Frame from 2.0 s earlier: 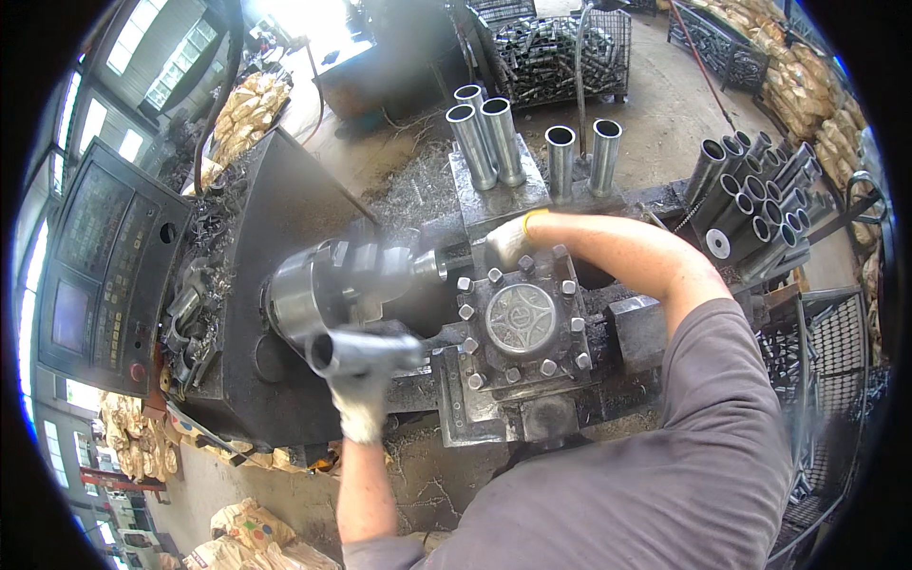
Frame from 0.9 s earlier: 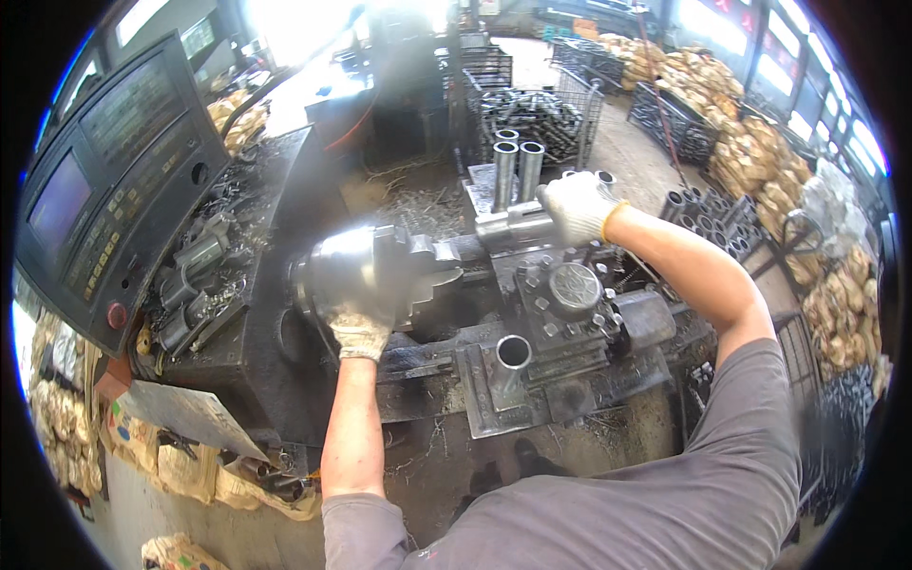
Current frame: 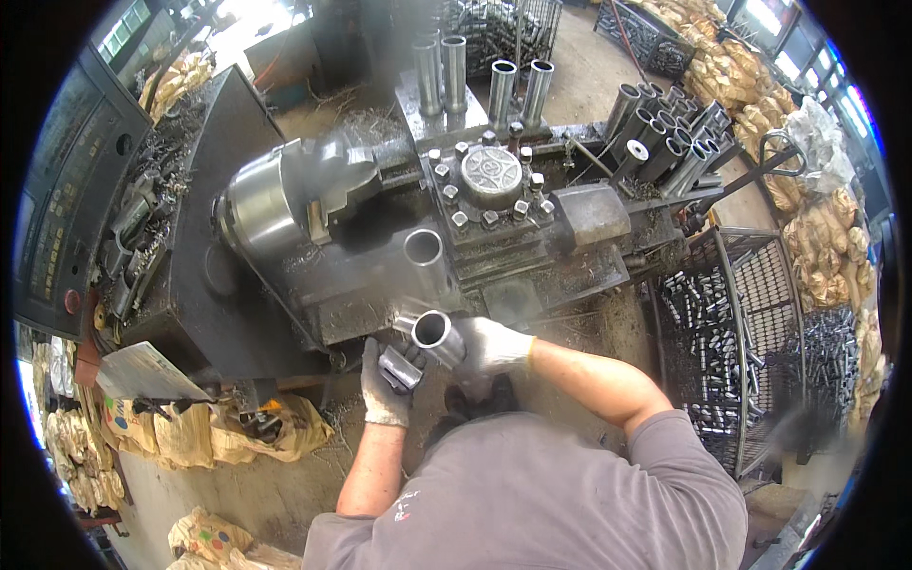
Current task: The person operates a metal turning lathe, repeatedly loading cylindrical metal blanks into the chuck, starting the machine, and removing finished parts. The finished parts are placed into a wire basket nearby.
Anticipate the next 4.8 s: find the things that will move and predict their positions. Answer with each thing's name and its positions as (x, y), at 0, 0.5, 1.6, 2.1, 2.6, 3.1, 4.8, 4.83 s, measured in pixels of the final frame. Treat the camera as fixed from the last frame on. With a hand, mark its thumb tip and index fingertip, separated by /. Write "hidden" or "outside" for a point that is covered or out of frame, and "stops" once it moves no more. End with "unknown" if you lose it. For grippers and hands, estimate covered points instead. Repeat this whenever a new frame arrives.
steel tube: (425, 265) (393, 255) (329, 249) (398, 166) (393, 161) (384, 158) hidden hidden
steel tube: (439, 338) (527, 281) (527, 281) (527, 281) (527, 281) (527, 281) (411, 564) outside
split metal clamping sleeve: (399, 370) (427, 320) (384, 246) hidden hidden hidden hidden hidden
left hand: (364, 338)/(392, 333) (407, 257)/(379, 241) (416, 251)/(413, 234) (329, 375)/(337, 371) (261, 429)/(277, 425) (252, 429)/(243, 437) (484, 562)/(478, 561) (492, 566)/(487, 565)
right hand: (457, 372)/(448, 345) (536, 332)/(538, 309) (395, 298)/(351, 198) (428, 185)/(420, 174) (411, 183)/(419, 171) (429, 125)/(432, 98) (417, 545)/(385, 541) (423, 559)/(392, 557)

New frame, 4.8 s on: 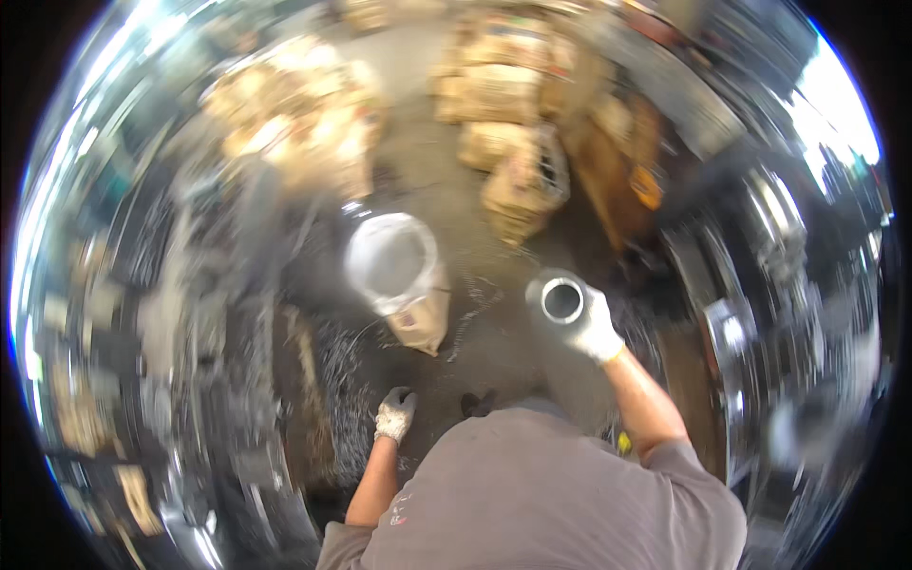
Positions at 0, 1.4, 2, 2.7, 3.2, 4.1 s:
steel tube: (559, 298) (228, 410) stops
steel tube: hidden (171, 458) (172, 464) (162, 436) (121, 451) (263, 481)
split metal clamping sleeve: hidden hidden hidden (179, 439) (144, 435) (289, 469)
left hand: (414, 394)/(409, 388) (276, 483)/(266, 488) (199, 531)/(173, 531) (188, 527)/(168, 533) (140, 487)/(139, 468) (260, 474)/(269, 462)
right hand: (537, 315)/(548, 280) (169, 359)/(168, 362) (186, 444)/(182, 444) (181, 407)/(174, 403) (169, 451)/(168, 437) (308, 475)/(297, 454)

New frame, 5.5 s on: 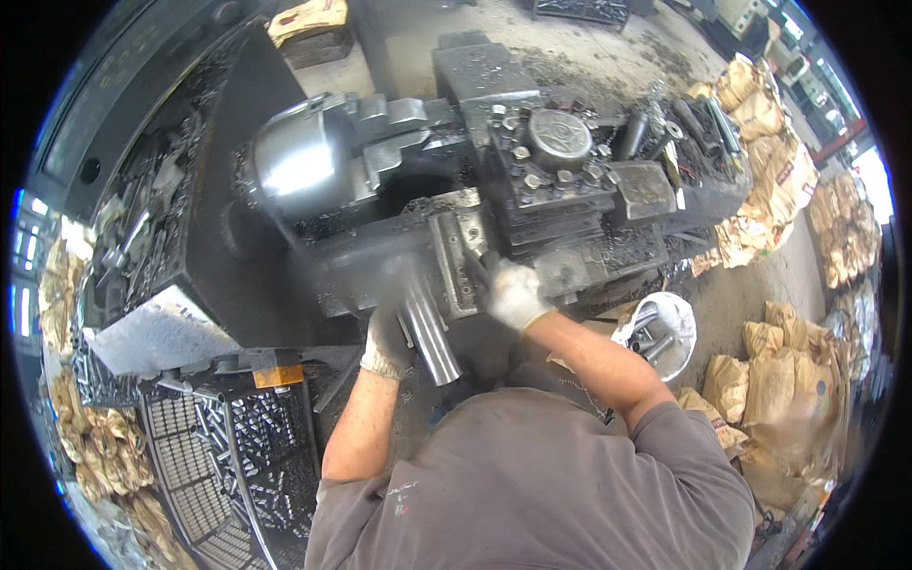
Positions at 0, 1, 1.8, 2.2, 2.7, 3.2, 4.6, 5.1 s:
steel tube: (425, 328) (445, 120) (439, 114) (439, 114) (439, 114) hidden hidden hidden
left hand: (384, 275)/(424, 280) (353, 381)/(356, 373) (279, 395)/(286, 391) (214, 200)/(179, 171) (281, 134)/(252, 110) outside/(541, 564) outside outside
right hand: (478, 287)/(483, 262) (464, 147)/(450, 128) (455, 116)/(444, 94) (565, 252)/(553, 226) (533, 317)/(520, 296) (430, 483)/(418, 474) outside (252, 511)/(254, 504)

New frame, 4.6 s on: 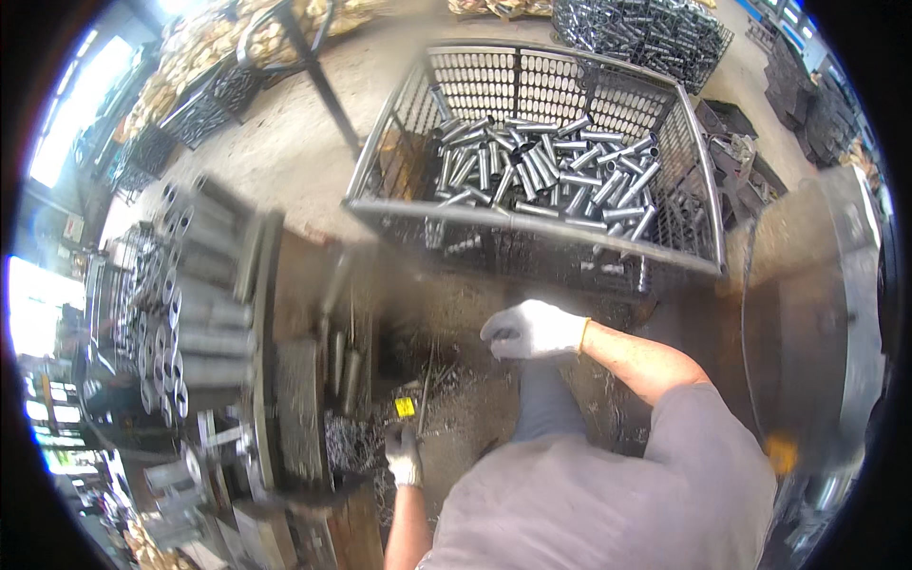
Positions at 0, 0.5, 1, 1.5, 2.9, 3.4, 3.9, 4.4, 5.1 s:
steel tube: hidden hidden hidden (455, 160) outside outside stops
steel tube: hidden hidden hidden (456, 149) (180, 564) (185, 549) stops
left hand: (413, 428)/(407, 426) (371, 161)/(348, 154) (374, 157)/(363, 152) (382, 155)/(367, 151) outside outside outside outside outside
right hand: (498, 346)/(491, 334) (503, 170)/(504, 173) (447, 164)/(452, 166) (462, 162)/(468, 160) (171, 564)/(167, 554) (186, 553)/(177, 542) outside/(241, 568) outside/(236, 562) outside

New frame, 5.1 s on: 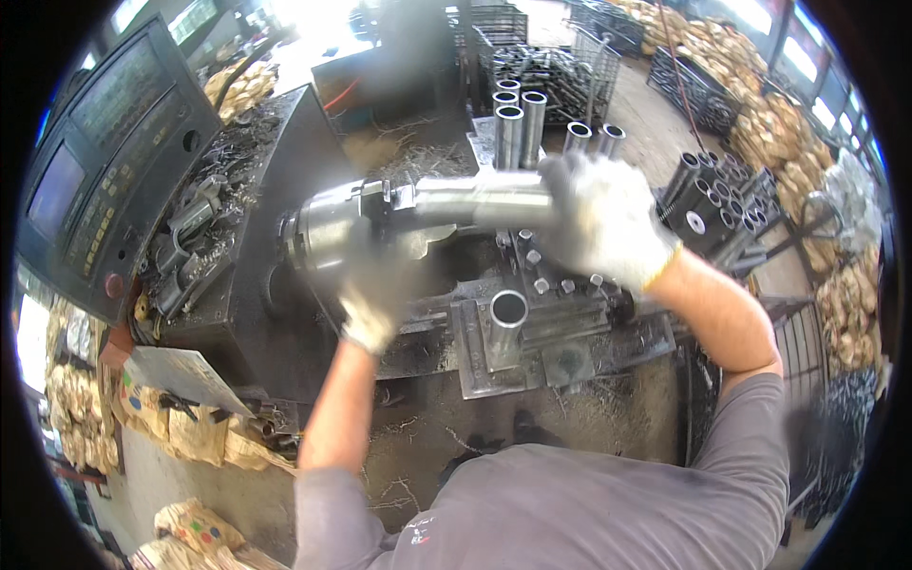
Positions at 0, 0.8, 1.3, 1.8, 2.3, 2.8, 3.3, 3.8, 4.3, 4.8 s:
steel tube: (477, 202) (527, 408) (590, 349) stops
steel tube: (506, 328) (506, 328) (506, 322) (512, 306) (506, 314) (393, 364) (404, 377) (438, 396) (474, 346) (494, 203)
split metal clamping sleeve: (484, 202) (441, 397) hidden hidden hidden (471, 357) (465, 349) (426, 383) (494, 379) (484, 210)
left hand: (415, 258)/(379, 226) (427, 368)/(439, 363) (474, 363)/(441, 318) (522, 324)/(501, 293) (523, 324)/(502, 292) (343, 343)/(380, 325) (347, 350)/(388, 333) (375, 354)/(421, 344) (468, 320)/(476, 314) (426, 326)/(421, 316)
right hand: (551, 231)/(556, 187) (537, 434)/(525, 404) (558, 373)/(562, 333) (583, 389)/(596, 359) (569, 428)/(570, 411) (463, 385)/(479, 359) (477, 360)/(468, 353) (436, 386)/(448, 372) (487, 411)/(497, 348) (530, 207)/(513, 183)

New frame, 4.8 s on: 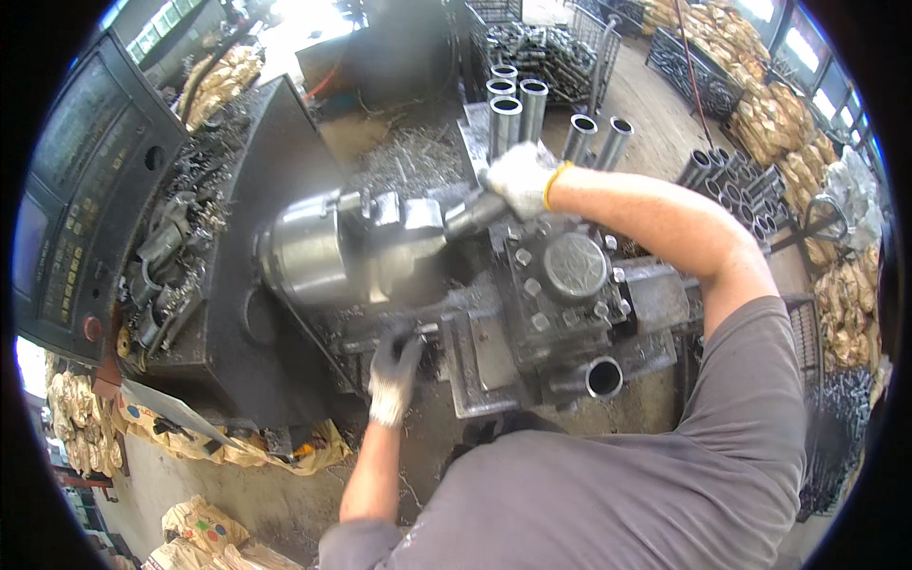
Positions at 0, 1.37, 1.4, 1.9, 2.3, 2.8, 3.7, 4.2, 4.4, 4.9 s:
steel tube: (587, 378) (587, 378) (587, 378) (587, 378) (587, 378) outside outside outside stops
steel tube: (477, 211) (457, 225) (457, 225) (457, 225) (457, 225) hidden hidden hidden hidden hidden
left hand: (410, 343)/(405, 331) (198, 431)/(176, 424) (181, 393)/(161, 379) (133, 304)/(98, 287) (442, 500)/(436, 491) outside outside/(700, 568) outside outside unknown
right hand: (518, 213)/(499, 186) (629, 231)/(628, 211) (648, 247)/(647, 228) (665, 364)/(666, 346) (598, 383)/(603, 332) (431, 561)/(405, 559) outside unknown

